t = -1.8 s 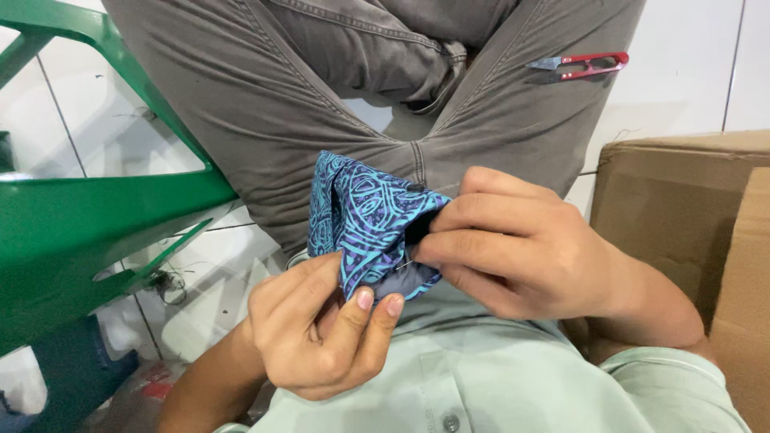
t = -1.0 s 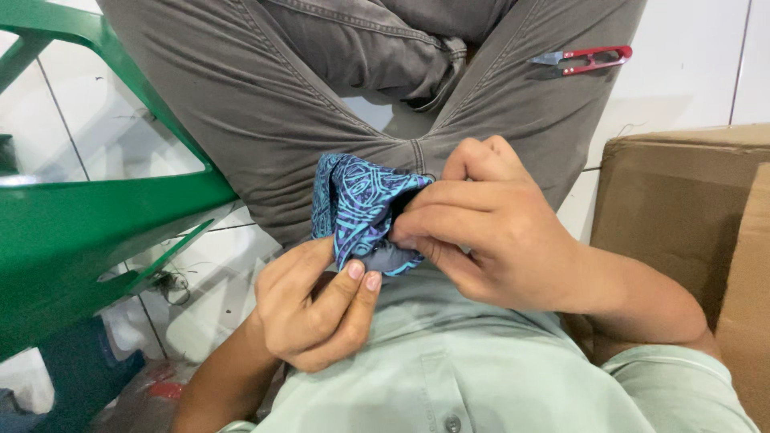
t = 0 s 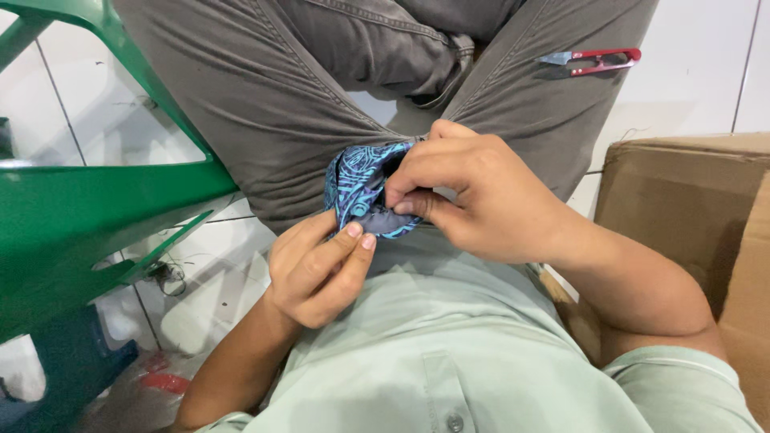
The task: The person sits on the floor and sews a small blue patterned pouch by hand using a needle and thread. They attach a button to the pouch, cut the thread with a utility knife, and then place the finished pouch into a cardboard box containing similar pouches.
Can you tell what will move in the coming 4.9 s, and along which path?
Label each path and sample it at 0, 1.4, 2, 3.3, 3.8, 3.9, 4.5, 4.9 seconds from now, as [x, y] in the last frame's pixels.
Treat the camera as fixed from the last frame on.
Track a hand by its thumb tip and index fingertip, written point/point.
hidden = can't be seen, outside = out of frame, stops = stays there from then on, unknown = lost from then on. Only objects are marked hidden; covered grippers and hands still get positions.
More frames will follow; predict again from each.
blue patterned pouch: [367, 190] [359, 186] [348, 185] [371, 190] [362, 196] [363, 196] [344, 205] [322, 201]
needle with black thread: [386, 207] [373, 210] hidden [412, 199] [377, 220] [377, 223] [375, 248] [377, 223]
left hand: [369, 244]/[370, 239] [375, 223]/[363, 228] [378, 224]/[344, 231] [367, 245]/[371, 233] [367, 238]/[354, 230] [367, 235]/[350, 231] [344, 234]/[334, 227] [314, 230]/[306, 222]
right hand: [406, 207]/[397, 198] [396, 217]/[386, 201] [381, 214]/[375, 211] [449, 200]/[434, 183] [421, 223]/[397, 212] [409, 229]/[389, 212] [393, 245]/[378, 230] [403, 215]/[397, 205]

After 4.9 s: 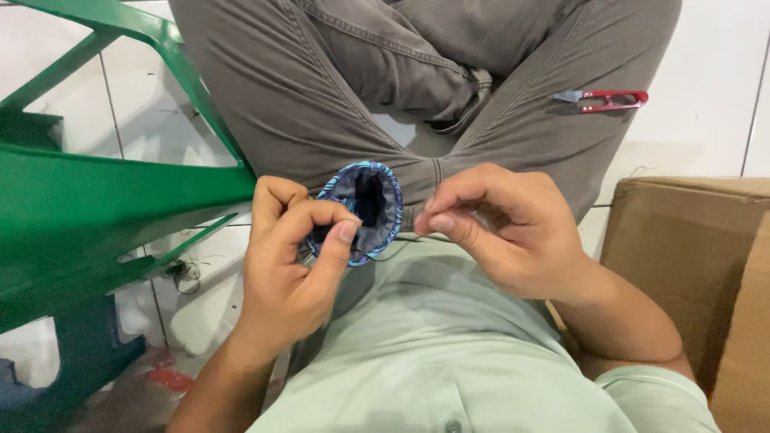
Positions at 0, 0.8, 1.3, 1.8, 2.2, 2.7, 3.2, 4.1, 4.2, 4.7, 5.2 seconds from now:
blue patterned pouch: [361, 207] [368, 206] [370, 207] [376, 210] [375, 206] [373, 201] [369, 203] [369, 209] [381, 212] [395, 220] [392, 219]
needle with black thread: [411, 231] [371, 230] [372, 235] [379, 223] [373, 210] [375, 222] [374, 213] [380, 231] [405, 224] [502, 196] [560, 184]
left hand: [350, 233]/[344, 225] [360, 231]/[357, 223] [361, 228]/[358, 221] [365, 245]/[364, 229] [368, 245]/[359, 227] [360, 233]/[351, 215] [366, 239]/[356, 223] [371, 250]/[363, 227] [377, 269]/[368, 235] [371, 283]/[378, 269] [367, 295]/[363, 279]
right hand: [437, 226]/[433, 216] [393, 234]/[380, 224] [394, 238]/[383, 227] [391, 228]/[392, 219] [389, 219]/[387, 207] [391, 230]/[391, 217] [389, 225]/[384, 210] [403, 240]/[402, 242] [448, 199]/[443, 206] [636, 94]/[617, 90] [707, 93]/[691, 107]

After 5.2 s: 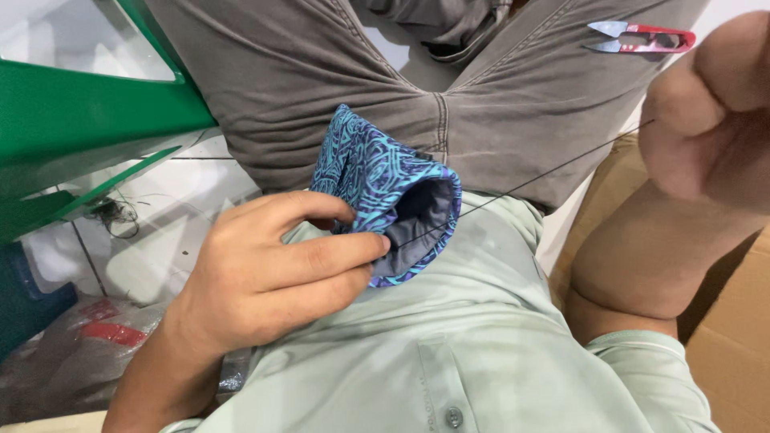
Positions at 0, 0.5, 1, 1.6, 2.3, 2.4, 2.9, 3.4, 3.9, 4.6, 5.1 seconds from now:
blue patterned pouch: [387, 192] [403, 176] [376, 202] [289, 180] [362, 138] [364, 137] [374, 127] [367, 131] [373, 129] [377, 121] [378, 124]
red thread snips: [641, 38] [641, 38] [641, 38] [619, 45] [606, 50] [579, 79] [433, 242] [461, 207] [445, 203] [418, 199] [417, 201]
needle with black thread: [577, 156] hidden hidden hidden [382, 162] [383, 158] [380, 146] [345, 128] [382, 144] [393, 147] [394, 151]
left hand: [353, 286]/[350, 269] [423, 270]/[417, 238] [373, 239]/[372, 224] [288, 211]/[277, 196] [367, 199]/[362, 179] [371, 191]/[366, 173] [365, 165]/[358, 160] [338, 139]/[332, 137] [366, 161]/[360, 151] [379, 164]/[368, 153] [380, 166]/[371, 156]
right hand: outside/[762, 74] outside outside [580, 67]/[598, 27] [606, 52]/[605, 56] [579, 81]/[573, 74] [401, 191]/[407, 192] [441, 219]/[449, 181] [451, 220]/[449, 176] [421, 224]/[443, 203] [418, 221]/[446, 216]

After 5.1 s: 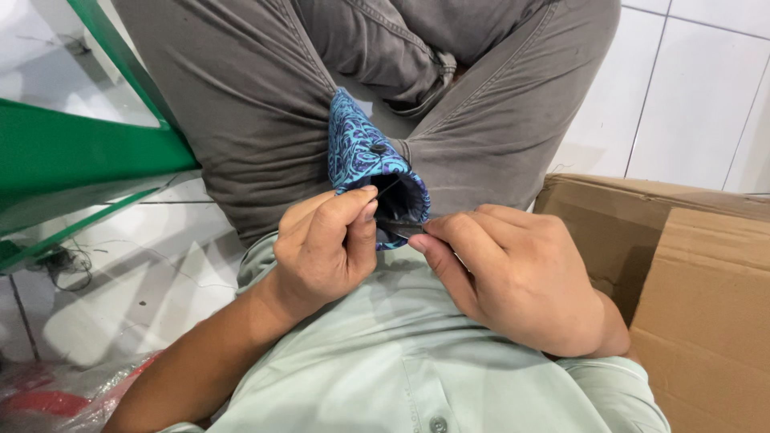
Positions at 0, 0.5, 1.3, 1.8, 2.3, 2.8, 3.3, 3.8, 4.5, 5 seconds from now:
blue patterned pouch: [371, 164] [344, 160] [297, 96] [349, 137] outside hidden hidden hidden hidden hidden
red thread snips: [411, 229] [447, 140] [338, 112] [310, 79] [407, 69] [487, 61] [428, 35] outside stops
needle with black thread: [386, 186] [253, 56] hidden hidden hidden outside outside outside outside outside
left hand: [374, 200]/[366, 192] [219, 43]/[248, 66] outside [460, 83]/[459, 93] [394, 12]/[397, 24] outside outside outside outside outside
right hand: [413, 246]/[438, 240] [424, 189]/[435, 135] [381, 152]/[410, 86] [348, 122]/[329, 65] outside [549, 30]/[494, 40] outside outside outside outside

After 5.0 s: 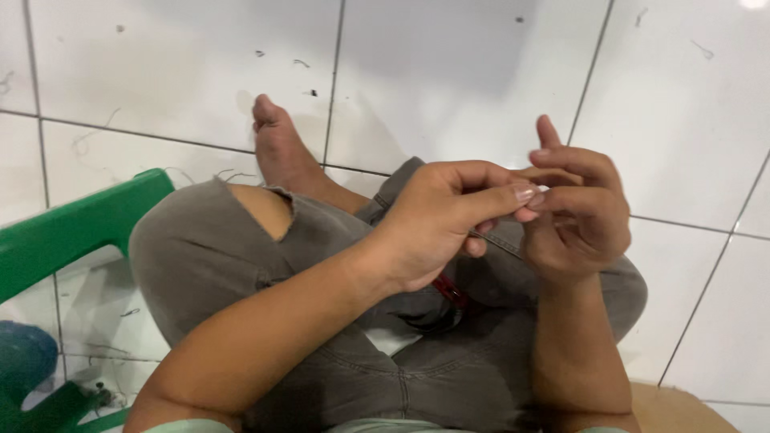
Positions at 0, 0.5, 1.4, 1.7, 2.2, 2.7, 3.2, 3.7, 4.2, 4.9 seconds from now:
needle with black thread: [537, 190] [531, 177] [539, 203] [555, 205] [542, 212] [535, 194] [530, 192] [534, 180] [536, 188] [557, 214]
left hand: [520, 186]/[535, 192] [512, 182]/[527, 187] [523, 206]/[534, 202] [529, 216]/[536, 211] [525, 218]/[535, 207] [525, 203]/[525, 195] [509, 186]/[521, 193] [516, 178]/[524, 193] [528, 196]/[533, 189] [536, 226]/[541, 215]
right hand: [511, 188]/[529, 192] [508, 190]/[531, 190] [537, 218]/[549, 203] [565, 220]/[579, 200] [534, 214]/[553, 202] [536, 201]/[552, 188] [509, 214]/[539, 203] [506, 206]/[532, 194] [539, 199]/[551, 185] [561, 217]/[573, 199]

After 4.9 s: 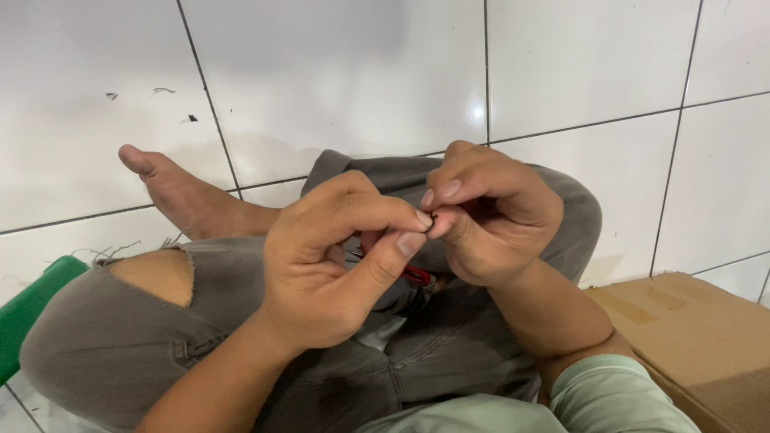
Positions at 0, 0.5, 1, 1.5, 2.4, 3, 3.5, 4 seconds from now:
needle with black thread: [431, 219] [427, 214] [421, 197] [402, 186] [404, 178] [398, 181] [403, 175] [390, 167]
left hand: [414, 238]/[412, 226] [412, 230]/[411, 224] [408, 216]/[401, 202] [391, 202]/[359, 181] [398, 185]/[398, 177] [389, 180]/[384, 175] [394, 183]/[395, 168] [380, 169]/[387, 162]
right hand: [433, 223]/[446, 193] [437, 216]/[445, 192] [420, 189]/[431, 182] [415, 183]/[414, 180] [417, 173]/[405, 189] [409, 182]/[403, 182] [411, 177]/[406, 183] [398, 178]/[407, 133]

